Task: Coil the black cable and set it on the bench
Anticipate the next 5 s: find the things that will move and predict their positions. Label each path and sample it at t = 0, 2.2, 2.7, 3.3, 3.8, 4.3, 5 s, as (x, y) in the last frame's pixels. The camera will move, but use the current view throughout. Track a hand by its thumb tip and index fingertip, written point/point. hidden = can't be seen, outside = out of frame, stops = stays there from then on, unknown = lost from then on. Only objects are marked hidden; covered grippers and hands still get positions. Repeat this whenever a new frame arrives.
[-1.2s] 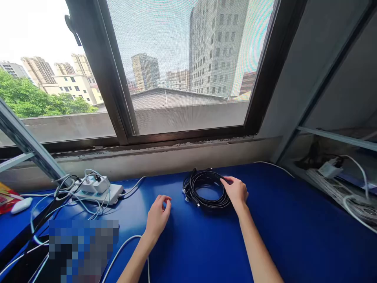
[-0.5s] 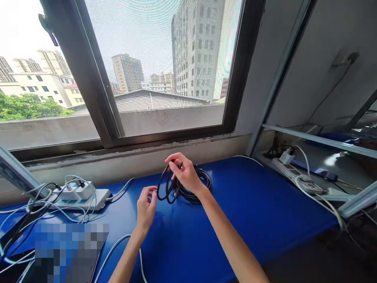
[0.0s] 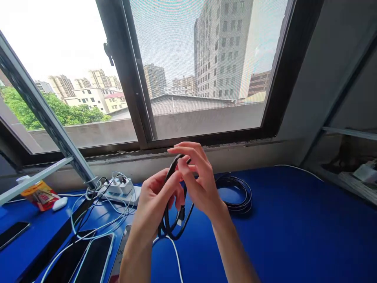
black HDMI cable: (176, 200) (189, 174) (172, 189) (177, 192) (185, 177) (196, 167) (198, 169)
left hand: (180, 170)/(181, 189) (75, 173)/(96, 192) (117, 165)/(129, 200) (156, 157)/(170, 200) (171, 154)/(175, 193) (181, 160)/(184, 166) (188, 162)/(184, 155)
right hand: (176, 164)/(164, 161) (314, 137)/(297, 151) (217, 157)/(203, 166) (176, 177)/(175, 167) (169, 187)/(178, 158) (192, 162)/(193, 150) (192, 165)/(190, 160)

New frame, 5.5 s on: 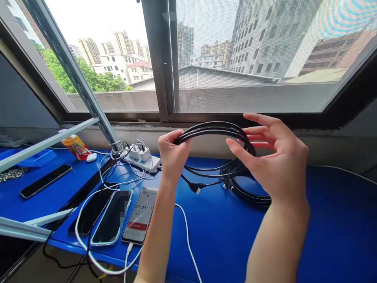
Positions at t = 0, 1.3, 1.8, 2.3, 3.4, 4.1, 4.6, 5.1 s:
black HDMI cable: (216, 149) (266, 139) (234, 154) (227, 138) (221, 148) (226, 148) (225, 143) (223, 138)
left hand: (197, 132)/(185, 151) (233, 151)/(229, 180) unknown

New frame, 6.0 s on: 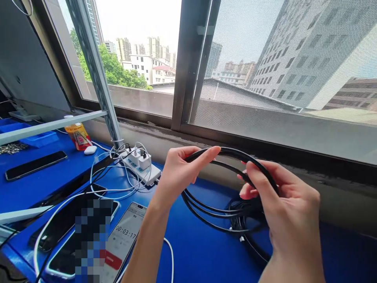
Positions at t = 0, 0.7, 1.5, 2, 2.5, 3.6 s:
black HDMI cable: (229, 189) (222, 198) (224, 189) (228, 187) (235, 182) (198, 207)
left hand: (222, 146)/(212, 166) (224, 152)/(200, 171) (209, 137)/(191, 166) (217, 138)/(211, 147) (207, 164)/(205, 172) (193, 184)/(190, 180)
right hand: (241, 162)/(241, 167) (236, 173)/(230, 169) (240, 176)/(235, 168) (245, 167)/(249, 160) (263, 153)/(274, 158) (207, 185)/(208, 187)

